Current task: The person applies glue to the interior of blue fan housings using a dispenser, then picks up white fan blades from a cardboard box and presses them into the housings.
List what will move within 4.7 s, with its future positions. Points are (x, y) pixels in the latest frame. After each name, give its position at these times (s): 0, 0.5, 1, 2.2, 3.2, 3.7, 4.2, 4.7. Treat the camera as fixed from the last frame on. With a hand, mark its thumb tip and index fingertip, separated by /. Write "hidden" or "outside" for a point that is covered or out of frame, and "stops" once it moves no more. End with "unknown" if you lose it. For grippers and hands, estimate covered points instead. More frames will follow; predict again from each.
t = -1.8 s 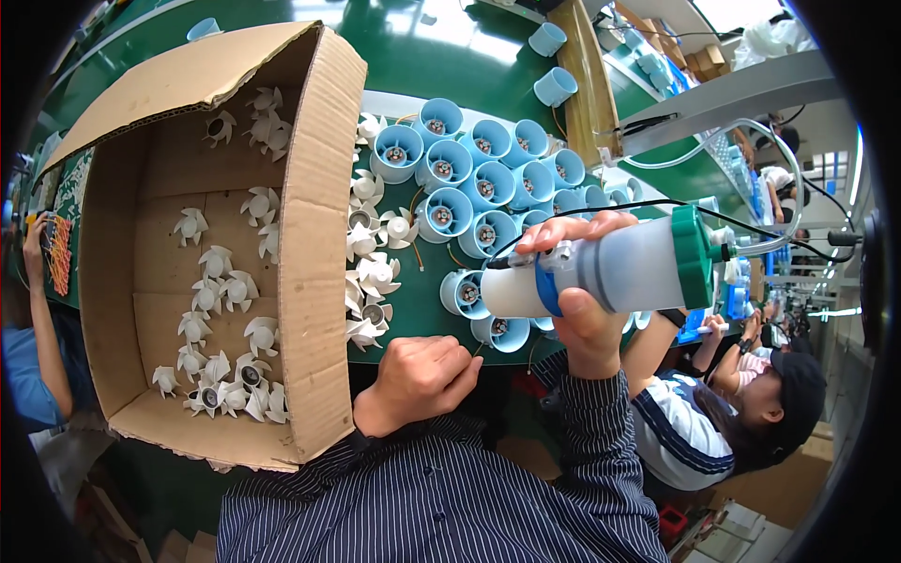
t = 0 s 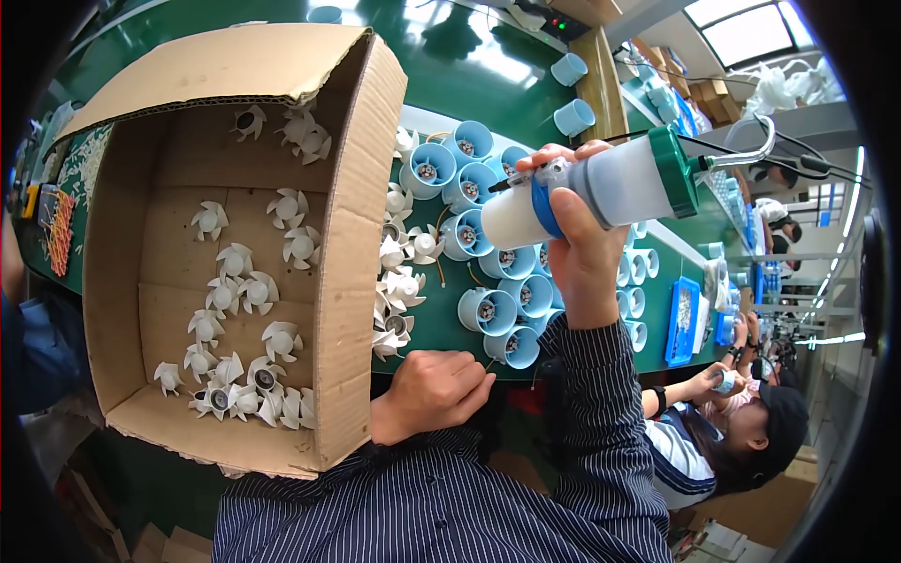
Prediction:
glue dispenser with green cap: (591, 193) (580, 183) (598, 184) (576, 122) (554, 73) (566, 74) (522, 79) (521, 79)
right hand: (557, 198)/(577, 146) (552, 197)/(571, 147) (577, 193)/(594, 140) (543, 123)/(565, 96) (521, 70)/(543, 53) (534, 72)/(556, 52) (477, 92)/(503, 56) (478, 92)/(505, 58)

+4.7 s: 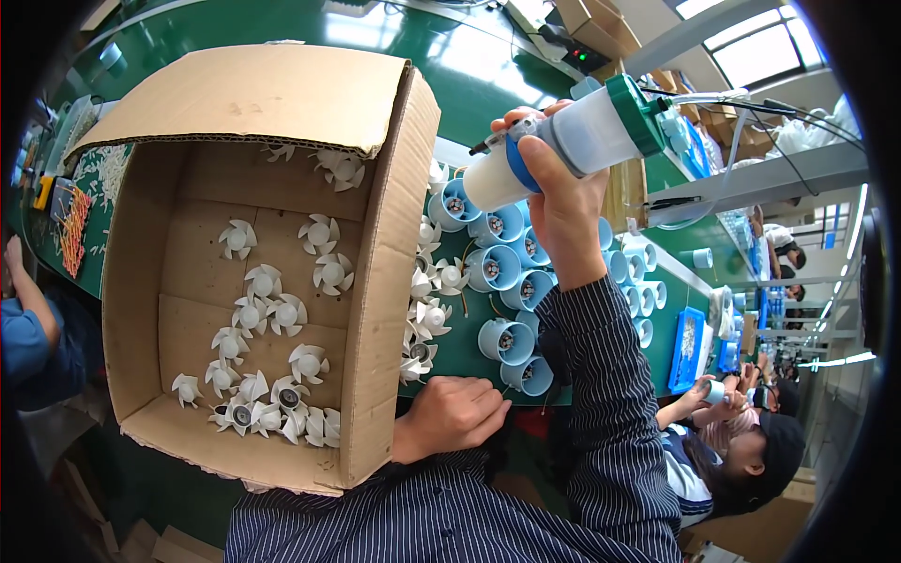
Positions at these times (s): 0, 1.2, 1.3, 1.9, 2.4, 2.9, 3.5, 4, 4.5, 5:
glue dispenser with green cap: (566, 145) (717, 337) (726, 346) (746, 324) stops
white fan blade: hidden hidden hidden hidden hidden (503, 436) (523, 442) (551, 451) (588, 374) (587, 373)
white fan blade: hidden hidden hidden hidden hidden (471, 449) (494, 442) (503, 441) (498, 435) (518, 432)
white fan blade: hidden hidden hidden hidden hidden hidden hidden (458, 463) (471, 462) (474, 444)
left hand: (506, 404)/(482, 412) (363, 422)/(335, 386) (290, 325)/(271, 275) (362, 192)/(377, 136) (339, 269)/(349, 232) (493, 464)/(514, 412) (516, 460)/(532, 420) (520, 444)/(543, 436) (521, 442)/(519, 437) (530, 440)/(530, 419)
right hand: (519, 145)/(544, 109) (717, 326)/(719, 306) (712, 337)/(725, 319) (578, 416)/(582, 398) (504, 433)/(504, 426) (512, 446)/(525, 436) (531, 437)/(541, 427) (553, 441)/(566, 436) (598, 372)/(602, 374) (584, 380)/(592, 373)

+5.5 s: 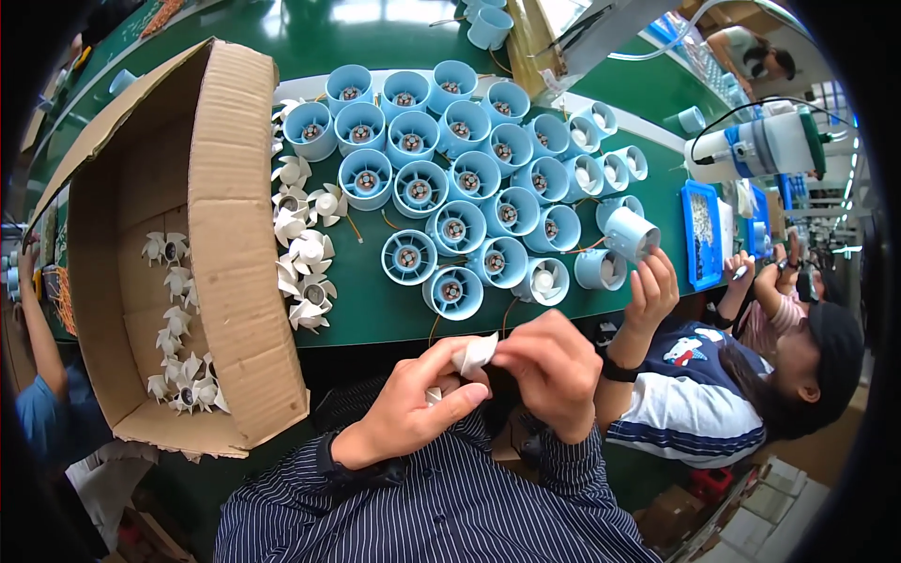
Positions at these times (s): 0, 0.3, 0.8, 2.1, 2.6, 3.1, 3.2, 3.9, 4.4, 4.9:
blue fan housing: (543, 281) (543, 281) (543, 281) (543, 281) (543, 281) (543, 281) (542, 279) (612, 284) (633, 260) (633, 259)
blue fan housing: (500, 262) (500, 262) (500, 262) (500, 262) (500, 262) (500, 262) (500, 262) (609, 252) (620, 224) (620, 224)
white fan blade: (476, 355) (509, 260) (500, 264) (504, 264) (504, 264) (504, 264) (504, 264) (616, 253) (630, 223) (630, 223)
white fan blade: (435, 397) (451, 386) (442, 355) (344, 220) stops
left hand: (481, 389)/(486, 347) (460, 383)/(477, 348) (437, 354)/(473, 333) (386, 363)/(368, 325) (375, 344)/(364, 313) (268, 420)/(239, 397) (258, 405)/(221, 379) (266, 405)/(223, 377) (296, 416)/(242, 379) (191, 308)/(169, 250)
right hand: (499, 347)/(507, 339) (537, 254)/(544, 253) (511, 258)/(519, 256) (497, 354)/(493, 346) (522, 344)/(521, 335) (548, 291)/(553, 268) (529, 294)/(528, 272) (609, 275)/(615, 269) (625, 258)/(636, 233) (473, 358)/(474, 352)

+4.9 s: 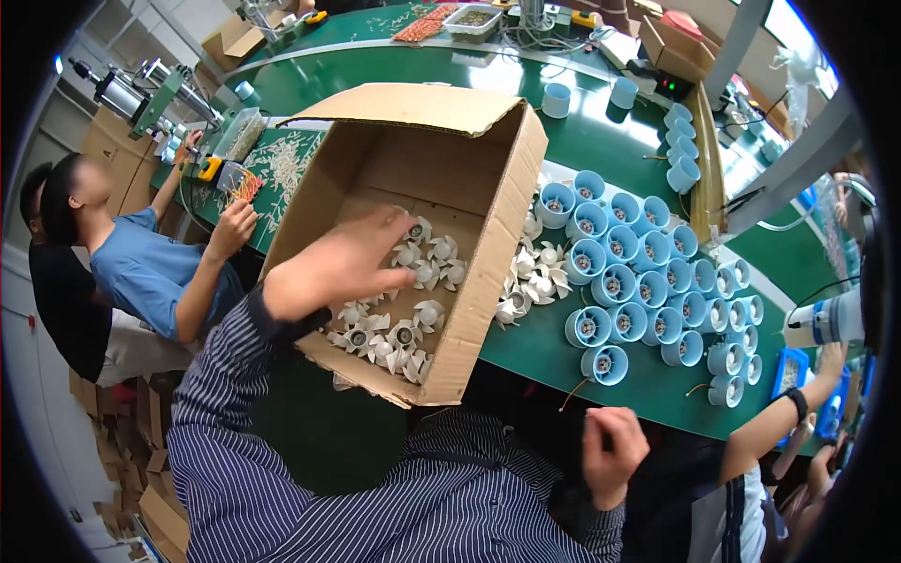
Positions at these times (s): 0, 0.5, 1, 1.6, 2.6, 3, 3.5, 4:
white fan blade: hidden hidden (429, 226) (532, 396) (649, 387) (608, 369) stops
white fan blade: hidden hidden hidden (507, 420) (556, 389) (558, 390) (566, 393) (575, 394)
left hand: (407, 278)/(407, 227) (452, 305)/(474, 253) (440, 256)/(450, 221) (535, 447)/(558, 380) (559, 401)/(579, 384) (564, 388)/(584, 387) (572, 406)/(584, 375) (577, 423)/(588, 374)
right hand: (595, 418)/(599, 411) (439, 413)/(427, 384) (422, 407)/(412, 375) (545, 411)/(559, 390) (654, 385)/(642, 389) (625, 365)/(632, 372) (616, 372)/(620, 362) (592, 398)/(601, 389)

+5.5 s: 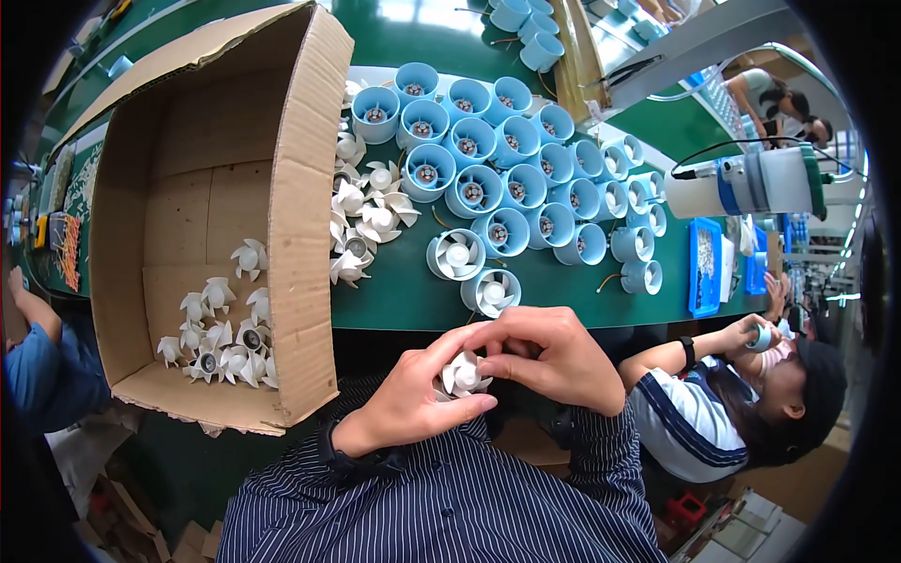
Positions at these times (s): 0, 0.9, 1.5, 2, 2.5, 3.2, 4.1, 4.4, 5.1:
white fan blade: (463, 374) (511, 236) (508, 231) stops
white fan blade: (442, 390) (455, 359) (459, 347) (472, 341) (570, 226) (552, 224) stops
white fan blade: hidden (436, 379) (436, 371) (439, 383) (442, 395) (441, 381) (570, 283) (580, 245) (596, 250)
left hand: (493, 403)/(488, 329) (481, 381)/(479, 323) (488, 371)/(480, 315) (493, 359)/(487, 311) (467, 337)/(488, 338) (448, 355)/(490, 347) (477, 354)/(477, 317) (472, 331)/(423, 251) (503, 327)/(490, 240)
right hand: (487, 360)/(481, 346) (532, 230)/(541, 226) (520, 225)/(522, 220) (496, 351)/(502, 333) (582, 234)/(589, 231) (562, 228)/(566, 219) (581, 286)/(586, 293) (595, 245)/(597, 252) (587, 248)/(601, 239)

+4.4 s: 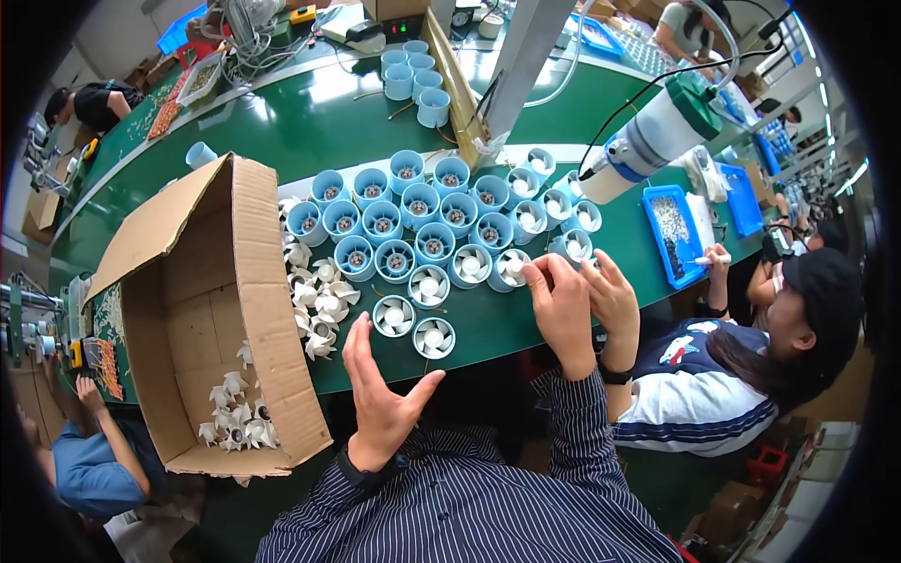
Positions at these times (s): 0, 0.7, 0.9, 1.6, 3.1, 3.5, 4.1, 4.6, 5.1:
blue fan housing: (434, 338) (434, 338) (467, 345) (517, 337) hidden hidden (595, 255) stops
blue fan housing: (393, 315) (393, 315) (435, 328) (488, 324) hidden hidden hidden hidden hidden
blue fan housing: (428, 286) (428, 286) (428, 286) (496, 286) hidden hidden hidden hidden hidden
blue fan housing: (470, 265) (470, 265) (470, 265) (534, 280) hidden hidden hidden hidden hidden
blue fan housing: (510, 270) (510, 270) (506, 264) (536, 314) hidden hidden hidden hidden hidden
white fan blade: (434, 338) (434, 338) (468, 345) (519, 338) hidden hidden hidden hidden hidden
white fan blade: (393, 315) (393, 315) (437, 328) (491, 324) hidden hidden hidden hidden hidden
white fan blade: (428, 286) (428, 286) (428, 286) (496, 286) hidden hidden hidden hidden hidden
white fan blade: (470, 265) (470, 265) (470, 265) (534, 280) hidden hidden hidden hidden hidden
bunch of white fan blades: hidden hidden hidden hidden (238, 414) (238, 414) (262, 412) (265, 415) (254, 420)
left hand: (433, 372)/(367, 319) (467, 360)/(420, 294) (470, 362)/(427, 296) (509, 354)/(494, 290) (329, 470)/(321, 460) (234, 436)/(221, 383) (262, 445)/(269, 375) (269, 444)/(271, 387) (264, 448)/(264, 402)
right hand: (526, 264)/(533, 269) (507, 273)/(517, 260) (491, 279)/(499, 269) (527, 318)/(533, 297) (506, 222)/(503, 203) (520, 241)/(528, 224) (319, 460)/(296, 453) (306, 454)/(297, 452) (298, 456)/(289, 450)

